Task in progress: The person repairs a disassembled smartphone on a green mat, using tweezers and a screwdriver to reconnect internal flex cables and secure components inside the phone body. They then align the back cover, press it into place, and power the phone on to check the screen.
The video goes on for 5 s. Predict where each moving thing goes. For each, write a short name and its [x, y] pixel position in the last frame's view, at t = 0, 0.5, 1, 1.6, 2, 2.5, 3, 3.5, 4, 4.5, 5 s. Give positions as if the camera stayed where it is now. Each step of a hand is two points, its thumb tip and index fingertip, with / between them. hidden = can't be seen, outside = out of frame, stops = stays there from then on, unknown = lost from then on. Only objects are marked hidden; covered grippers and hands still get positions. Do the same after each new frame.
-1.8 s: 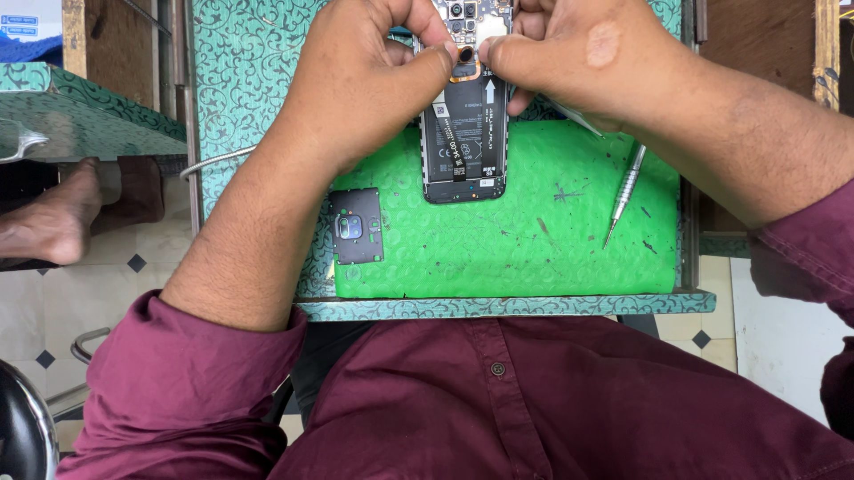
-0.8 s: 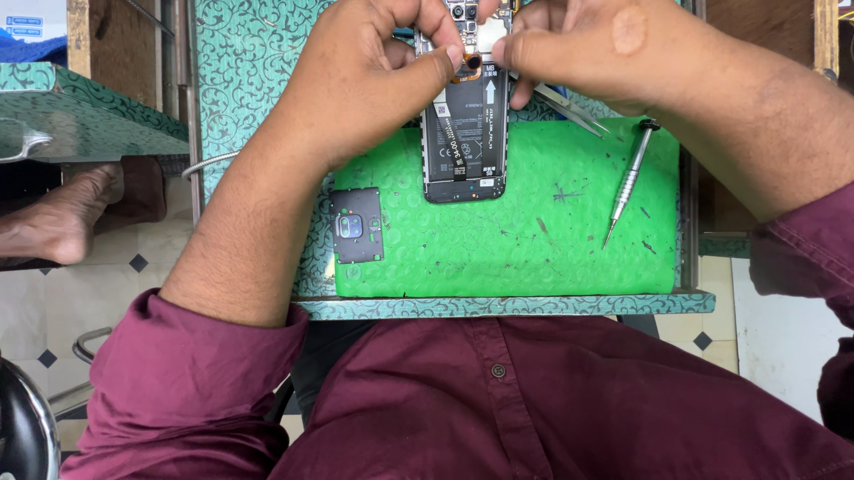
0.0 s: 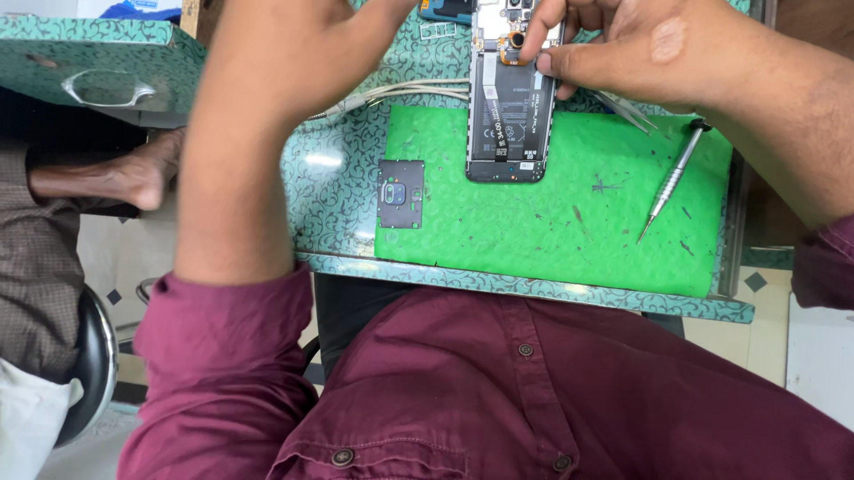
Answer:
black motherboard cover with camera lens: [400, 193] [398, 187] [397, 193] [379, 79] outside outside outside [453, 5] [472, 17] [477, 21] [486, 27]
right hand: [542, 63]/[531, 58] [544, 64]/[566, 48] [533, 67]/[531, 51] [516, 40]/[514, 15] [501, 68]/outside [508, 81]/[492, 36] [509, 86]/[495, 62] [537, 90]/[511, 69] stops

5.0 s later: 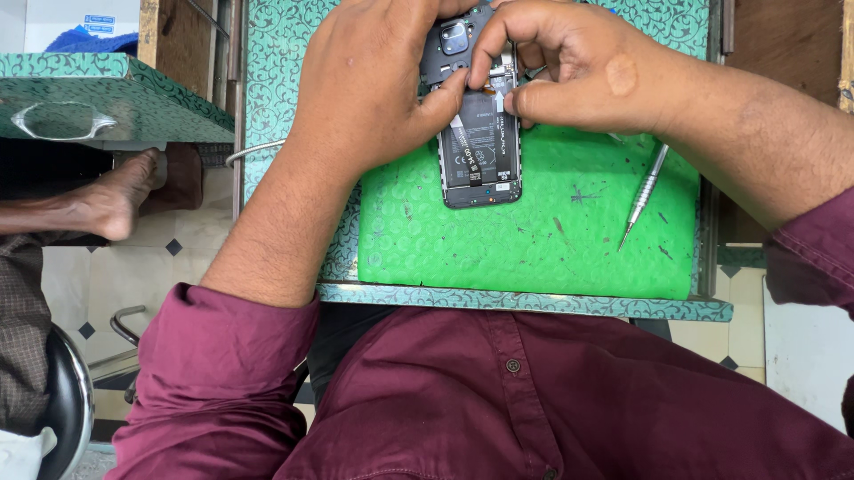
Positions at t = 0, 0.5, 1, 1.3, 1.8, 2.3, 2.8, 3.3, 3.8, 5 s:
black motherboard cover with camera lens: [455, 45] [461, 50] [468, 50] [471, 47] [473, 51] [474, 52] [474, 54] [474, 53] [476, 56] [477, 61]
left hand: [454, 78]/[452, 11] [457, 83]/[459, 9] [462, 84]/[456, 12] [464, 87]/[454, 9] [469, 87]/outside [433, 33]/outside [431, 45]/[438, 2] [434, 41]/[441, 3] [446, 44]/[452, 10] [457, 49]/[472, 29]
right hand: [511, 105]/[484, 81] [516, 106]/[483, 83] [525, 82]/[487, 60] [522, 50]/[488, 18] [507, 55]/[488, 15] [505, 58]/[485, 23] [509, 58]/[498, 17] [508, 62]/[494, 15] [500, 63]/[489, 13] [524, 36]/[518, 10]

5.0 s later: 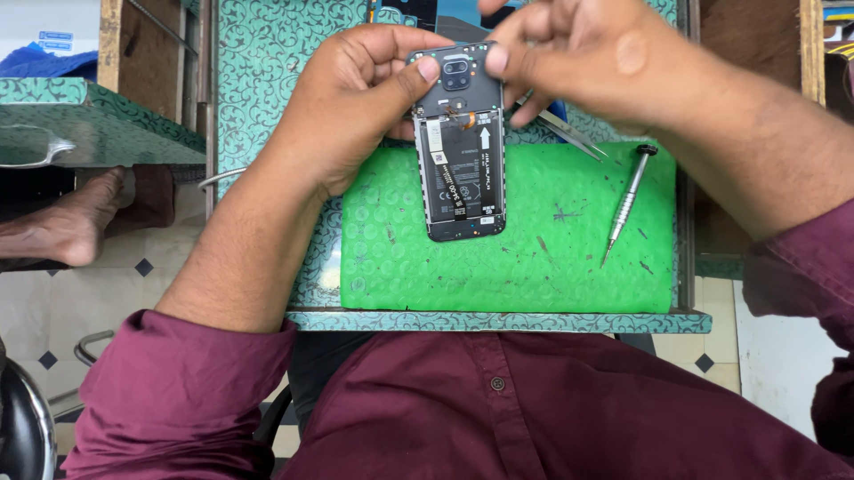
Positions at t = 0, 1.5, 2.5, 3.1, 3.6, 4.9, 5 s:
opened smartphone body: [459, 143] [446, 155] [454, 167] stops
black motherboard cover with camera lens: [456, 80] [430, 94] [438, 106] stops
silver precision screwdriver: [627, 203] [656, 164] [590, 27] [540, 63] [535, 69] [495, 95] [511, 99]
left hand: [436, 69]/[450, 49] [456, 91]/[460, 67] [465, 112]/[461, 84] [466, 117]/[455, 86] [467, 119]/[455, 88] [465, 115]/[454, 92] [465, 115]/[454, 95]
right hand: [502, 56]/[494, 31] [646, 132]/[634, 124] [569, 69]/[550, 63] [509, 92]/[514, 91] [506, 99]/[511, 96] [511, 92]/[484, 56] [510, 96]/[499, 66]

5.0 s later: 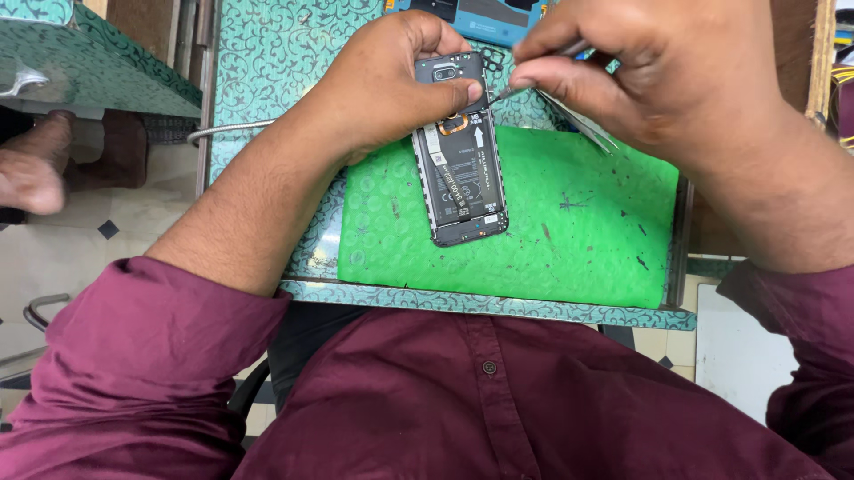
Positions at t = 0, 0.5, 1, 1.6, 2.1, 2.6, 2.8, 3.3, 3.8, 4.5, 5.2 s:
silver precision screwdriver: [544, 72] [543, 61] [544, 63] [550, 53] [543, 37] [536, 56] [529, 61] [533, 58] [520, 79] stops
left hand: [475, 95]/[465, 73] [476, 96]/[464, 71] [473, 98]/[464, 71] [477, 94]/[471, 68] [444, 83]/[492, 50] [441, 104]/[498, 42] [437, 111]/[499, 43] [443, 113]/[496, 39] [447, 112]/[496, 45] [446, 119]/[504, 59] [438, 120]/[502, 64]
right hand: [528, 77]/[522, 44] [522, 86]/[512, 33] [517, 90]/[508, 49] [529, 79]/[532, 20] [537, 60]/[537, 32] [522, 85]/[532, 29] [515, 87]/[526, 40] [520, 84]/[530, 35] [495, 112]/[503, 78] [492, 99]/[474, 39] [487, 109]/[473, 56]

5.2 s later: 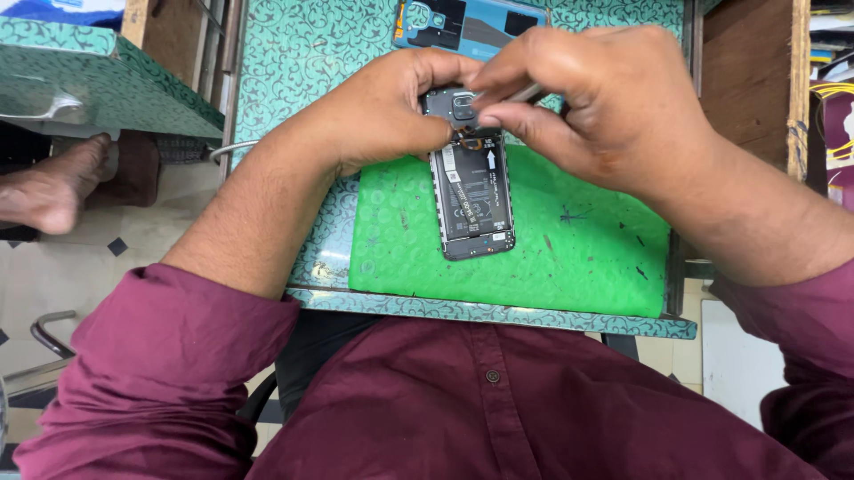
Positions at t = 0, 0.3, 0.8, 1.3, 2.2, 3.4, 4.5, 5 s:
opened smartphone body: [470, 172] [469, 171] [469, 170] [473, 175] [474, 179] [475, 195] stops
black motherboard cover with camera lens: [459, 112] [457, 111] [463, 111] [469, 116] [470, 121] [472, 138] stops
silver precision screwdriver: [523, 96] [520, 103] [557, 31] [553, 43] [547, 63] [545, 64] [529, 80] [504, 91]
left hand: [444, 139]/[503, 86] [441, 138]/[494, 95] [450, 132]/[499, 76] [452, 144]/[506, 79] [458, 143]/[508, 87] [452, 165]/[508, 109] [462, 166]/[511, 120] [455, 165]/[518, 83]
right hand: [490, 127]/[477, 79] [485, 135]/[463, 79] [541, 50]/[533, 42] [536, 62]/[532, 49] [522, 87]/[519, 51] [525, 104]/[520, 60] [509, 107]/[503, 44] [486, 121]/[461, 71]

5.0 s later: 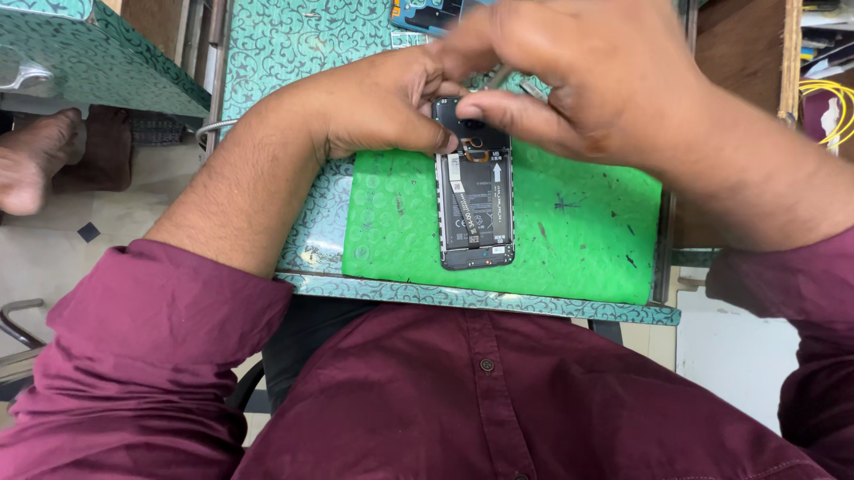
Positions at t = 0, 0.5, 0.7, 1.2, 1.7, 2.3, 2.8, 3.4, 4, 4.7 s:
silver precision screwdriver: [503, 75] [510, 61] [512, 72] [508, 69] [523, 28] [517, 35] [519, 33] [505, 60] [512, 50] [511, 42]
left hand: [450, 151]/[514, 69] [443, 150]/[515, 63] [441, 152]/[513, 66] [439, 154]/[514, 61] [437, 150]/[504, 53] [442, 150]/[500, 61] [440, 150]/[498, 69] [439, 151]/[509, 68] stops
right hand: [484, 105]/[460, 52] [471, 96]/[437, 28] [486, 106]/[450, 37] [477, 108]/[439, 19] [504, 56]/[510, 10] [499, 66]/[509, 21] [498, 66]/[508, 18] [488, 79]/[455, 8] [484, 79]/outside [496, 74]/outside

